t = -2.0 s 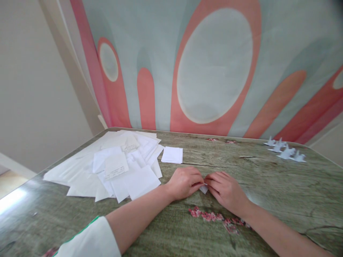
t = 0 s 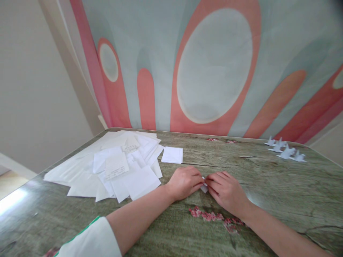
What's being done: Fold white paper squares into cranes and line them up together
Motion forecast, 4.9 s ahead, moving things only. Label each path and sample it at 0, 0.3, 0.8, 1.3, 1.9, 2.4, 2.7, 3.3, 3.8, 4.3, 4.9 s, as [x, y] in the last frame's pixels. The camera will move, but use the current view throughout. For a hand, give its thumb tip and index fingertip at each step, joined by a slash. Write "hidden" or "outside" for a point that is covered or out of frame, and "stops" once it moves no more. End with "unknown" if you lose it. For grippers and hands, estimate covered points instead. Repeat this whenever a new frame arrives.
left hand: [204, 185]/[203, 184] [204, 185]/[203, 185] [201, 181]/[203, 181] [192, 181]/[203, 181] [196, 183]/[204, 182] [196, 179]/[203, 182] [197, 182]/[203, 182] [197, 184]/[203, 182] [196, 185]/[206, 181] [196, 185]/[206, 182] [206, 194]/[205, 179]
right hand: [208, 185]/[205, 185] [208, 185]/[205, 186] [209, 184]/[205, 185] [209, 184]/[206, 186] [210, 186]/[204, 186] [212, 186]/[201, 186] [213, 189]/[201, 186] [221, 200]/[204, 192] [220, 199]/[205, 195] [221, 190]/[211, 186] [217, 192]/[208, 188]

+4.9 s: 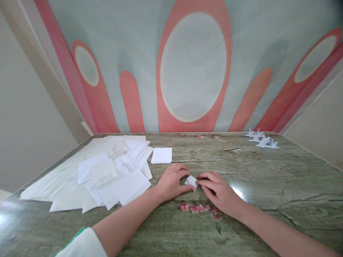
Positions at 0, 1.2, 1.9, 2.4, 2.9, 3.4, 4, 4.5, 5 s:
small folded white paper: [192, 182] [198, 182] stops
left hand: [194, 189]/[193, 176] [197, 187]/[197, 182] [196, 188]/[198, 185] stops
right hand: [204, 186]/[196, 184] [206, 186]/[201, 185] [204, 189]/[197, 189] [213, 184]/[205, 184] [207, 179]/[206, 179] [206, 180]/[209, 183] stops

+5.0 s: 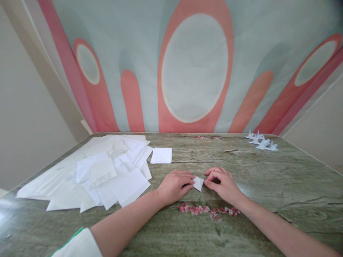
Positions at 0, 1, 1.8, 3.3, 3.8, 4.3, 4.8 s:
left hand: [194, 187]/[197, 186] [194, 187]/[197, 186] [194, 188]/[198, 184] [190, 184]/[194, 182] stops
right hand: [206, 181]/[208, 185] [206, 181]/[208, 185] [203, 184]/[204, 180] [198, 186]/[199, 190] [199, 182]/[199, 186] [202, 181]/[200, 185] [200, 181]/[198, 183]

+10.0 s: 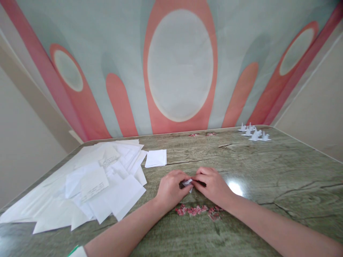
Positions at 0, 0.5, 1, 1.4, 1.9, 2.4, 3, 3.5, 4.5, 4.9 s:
left hand: [190, 186]/[192, 182] [189, 187]/[193, 184] [189, 188]/[191, 186] [190, 187]/[193, 185] [190, 187]/[193, 184] [189, 187]/[192, 184] [189, 186]/[192, 183] [189, 189]/[193, 183] [205, 213]/[193, 186] [205, 217]/[194, 189]
right hand: [193, 182]/[192, 182] [194, 182]/[196, 186] [194, 183]/[196, 187] [199, 181]/[193, 183] [199, 186]/[196, 188] [198, 188]/[196, 189] [199, 188]/[195, 189] [200, 183]/[195, 186] [202, 183]/[193, 183] [201, 183]/[190, 182]

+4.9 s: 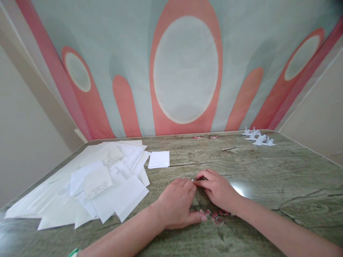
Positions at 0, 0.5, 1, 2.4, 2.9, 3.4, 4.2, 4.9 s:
left hand: [209, 220]/[197, 191] [202, 216]/[198, 192] [191, 201]/[195, 189] [191, 190]/[189, 194] [190, 191]/[188, 196] [188, 200]/[191, 195] [192, 200]/[194, 187] [195, 197]/[196, 188]
right hand: [204, 186]/[193, 185] [203, 185]/[193, 185] [202, 190]/[193, 186] [195, 189]/[197, 193] [196, 191]/[197, 193] [198, 194]/[196, 193] [203, 190]/[195, 187] [203, 195]/[199, 197]

